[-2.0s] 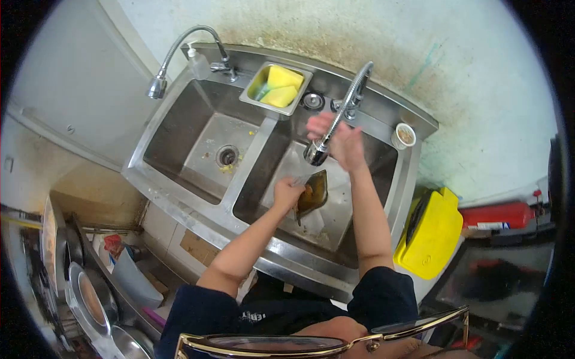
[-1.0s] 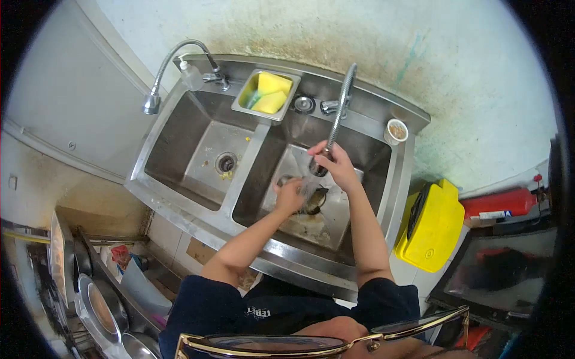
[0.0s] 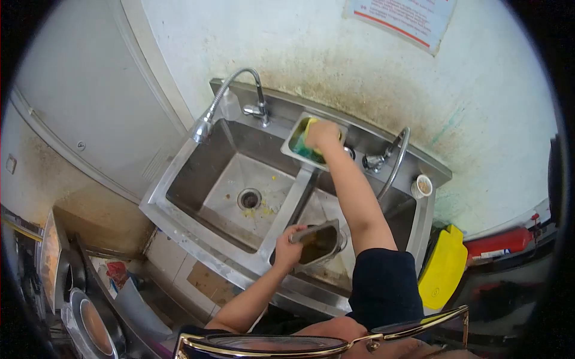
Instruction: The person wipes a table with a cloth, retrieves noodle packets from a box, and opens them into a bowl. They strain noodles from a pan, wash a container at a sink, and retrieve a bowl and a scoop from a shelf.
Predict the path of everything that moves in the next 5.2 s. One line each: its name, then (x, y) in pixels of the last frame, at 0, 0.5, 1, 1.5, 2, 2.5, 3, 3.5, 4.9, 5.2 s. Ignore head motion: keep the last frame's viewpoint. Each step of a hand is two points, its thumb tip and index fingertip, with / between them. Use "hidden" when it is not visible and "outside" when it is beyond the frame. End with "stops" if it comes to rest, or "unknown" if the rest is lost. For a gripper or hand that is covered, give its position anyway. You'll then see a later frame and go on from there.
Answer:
small rectangular steel container: (318, 244) (335, 234) (340, 236) (341, 238) (339, 233) (346, 234) (336, 255) (331, 232) (336, 249) (332, 234)
yellow sponge: (311, 131) (324, 190) (334, 249) (337, 253) (337, 254) (341, 262) (347, 243) (333, 246) hidden (326, 251)
left hand: (298, 242)/(306, 229) (319, 241)/(319, 219) (327, 236)/(321, 223) (325, 236)/(322, 231) (326, 241)/(323, 235) (333, 245)/(326, 239) (327, 259)/(327, 243) (321, 244)/(324, 242) (316, 249)/(317, 243) (311, 243)/(312, 237)
right hand: (312, 138)/(315, 131) (313, 236)/(310, 234) (333, 256)/(335, 251) (335, 259)/(334, 249) (342, 265)/(341, 259) (339, 262)/(340, 254) (350, 243)/(347, 237) (340, 229)/(334, 226) (305, 254)/(307, 253) (321, 264)/(323, 257)

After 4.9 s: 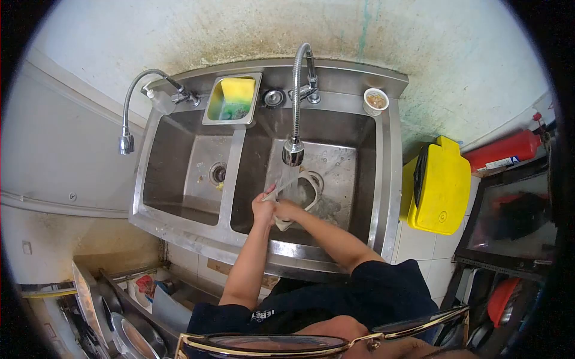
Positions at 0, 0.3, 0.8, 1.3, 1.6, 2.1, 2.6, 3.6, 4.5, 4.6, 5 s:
small rectangular steel container: (295, 197) (286, 183) (287, 209) (279, 213) (277, 211) (279, 213) (289, 201) (294, 194) (265, 192) (270, 198) (273, 201)
yellow sponge: hidden (274, 204) (297, 191) (286, 203) (286, 206) (286, 211) (277, 212) (311, 183) (289, 170) (290, 173) (296, 182)
left hand: (273, 202)/(271, 197) (266, 198)/(264, 192) (272, 211)/(270, 199) (265, 215)/(265, 203) (270, 209)/(270, 193) (268, 211)/(267, 202) (271, 201)/(271, 196) (276, 185)/(282, 191) (252, 182)/(259, 190) (264, 188)/(263, 196) (280, 218)/(274, 217)
right hand: (269, 210)/(274, 208) (275, 218)/(275, 210) (300, 188)/(293, 183) (292, 202)/(287, 200) (276, 200)/(279, 198) (282, 210)/(283, 206) (276, 222)/(276, 220) (304, 185)/(306, 187) (287, 165)/(293, 163) (285, 173)/(293, 169) (296, 195)/(297, 186)

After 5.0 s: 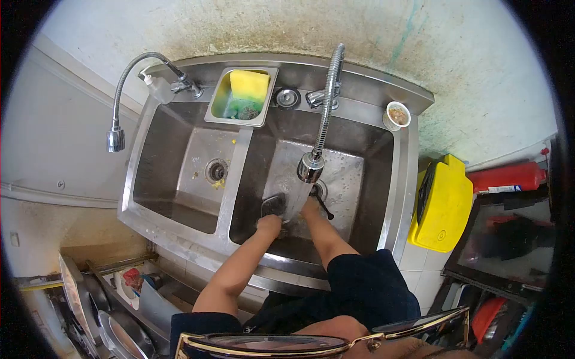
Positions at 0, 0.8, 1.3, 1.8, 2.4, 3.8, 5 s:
small rectangular steel container: (274, 208) (299, 215) stops
yellow sponge: (299, 189) (312, 214) (311, 189) (318, 193) hidden (242, 100) (242, 100)
small black ladle: (322, 205) (322, 230) hidden hidden (308, 231) (283, 218) (297, 203)
left hand: (281, 227)/(274, 225) (304, 186)/(313, 188) (301, 180)/(301, 186) (312, 180)/(315, 192) (295, 165)/(311, 166) (285, 199)/(286, 200) (304, 194)/(306, 194)
right hand: (297, 202)/(299, 192) (309, 211)/(313, 202) (312, 193)/(315, 181) (309, 208)/(311, 205) (309, 179)/(308, 169) (289, 180)/(291, 181) (293, 161)/(291, 157)

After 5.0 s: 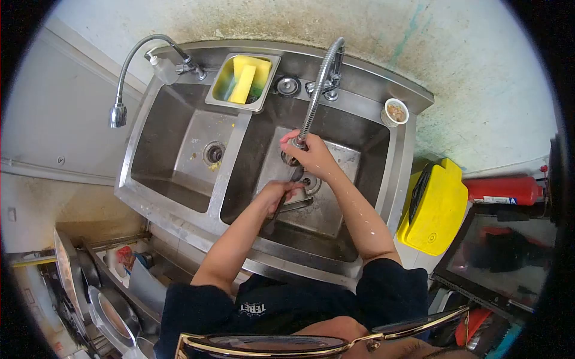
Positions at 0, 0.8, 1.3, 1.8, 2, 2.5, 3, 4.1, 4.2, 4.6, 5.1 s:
small rectangular steel container: (294, 202) (294, 202) (285, 193) (305, 192) (302, 188) (285, 165) (307, 192) (306, 192) (308, 191) (285, 171) (258, 174)
flexible faucet spray head: (294, 153) (298, 163) (312, 152) (300, 149) (299, 148) (324, 152) (301, 146) (293, 152) (298, 150) (317, 159) (309, 157)
small black ladle: (288, 189) (296, 178) (317, 193) (290, 165) (275, 150) (279, 166) (301, 249) (268, 160) (267, 161) (236, 154) (205, 180)
left hand: (296, 180)/(298, 181) (298, 187)/(293, 181) (305, 195)/(309, 179) (293, 178)/(296, 166) (288, 174)/(288, 159) (275, 171)/(274, 157) (299, 230)/(301, 228) (288, 185)/(286, 167) (289, 182)/(286, 163) (269, 170)/(266, 164) (241, 182)/(236, 178)
right hand: (285, 146)/(284, 142) (289, 158)/(288, 155) (300, 150)/(302, 147) (293, 145)/(294, 140) (291, 144)/(292, 140) (314, 148)/(317, 143) (290, 139)/(289, 137) (286, 146)/(287, 144) (289, 142)/(290, 140) (309, 154)/(310, 150) (294, 183)/(291, 180)

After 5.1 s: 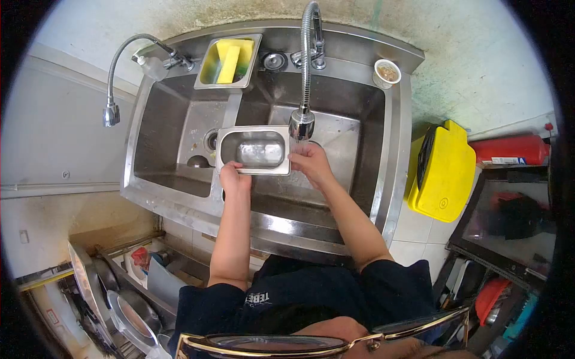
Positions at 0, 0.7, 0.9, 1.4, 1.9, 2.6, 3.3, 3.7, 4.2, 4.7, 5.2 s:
small rectangular steel container: (254, 150) (257, 157) (257, 157) (258, 158) (260, 162) (264, 161) (296, 168) (288, 153) (246, 167) (217, 148) (202, 156)
small black ladle: (202, 162) (204, 168) (204, 165) (204, 162) (206, 166) (213, 158) (271, 145) (304, 182) (183, 152) (206, 191) (209, 221)
left hand: (238, 160)/(233, 157) (240, 169)/(235, 165) (242, 168)/(236, 166) (242, 168)/(238, 162) (243, 172)/(238, 169) (250, 168)/(241, 154) (279, 163)/(278, 145) (284, 169)/(293, 168) (221, 169)/(218, 154) (215, 163)/(214, 165) (211, 183)/(205, 194)
right hand: (290, 153)/(287, 150) (289, 159)/(288, 155) (291, 157)/(293, 144) (294, 154)/(296, 143) (296, 150)/(296, 145) (288, 170)/(287, 165) (306, 107)/(305, 92) (296, 119)/(298, 105) (283, 160)/(282, 156) (299, 55)/(304, 60) (300, 53)/(296, 49)

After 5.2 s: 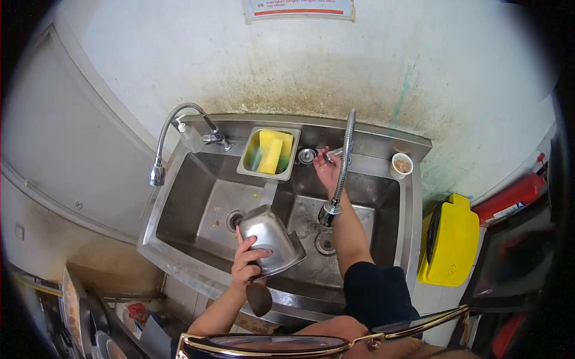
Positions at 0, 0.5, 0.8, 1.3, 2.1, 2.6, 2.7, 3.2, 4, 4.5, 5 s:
small rectangular steel container: (270, 241) (275, 245) (286, 249) (461, 310) hidden hidden hidden hidden hidden hidden hidden
small black ladle: (258, 295) (268, 308) (278, 303) (420, 317) hidden hidden hidden hidden hidden hidden hidden
left hand: (265, 263)/(254, 271) (267, 273)/(253, 278) (285, 285)/(276, 287) (456, 331)/(454, 328) unknown
right hand: (332, 151)/(328, 147) (334, 213)/(330, 201) (377, 271)/(392, 243) outside unknown

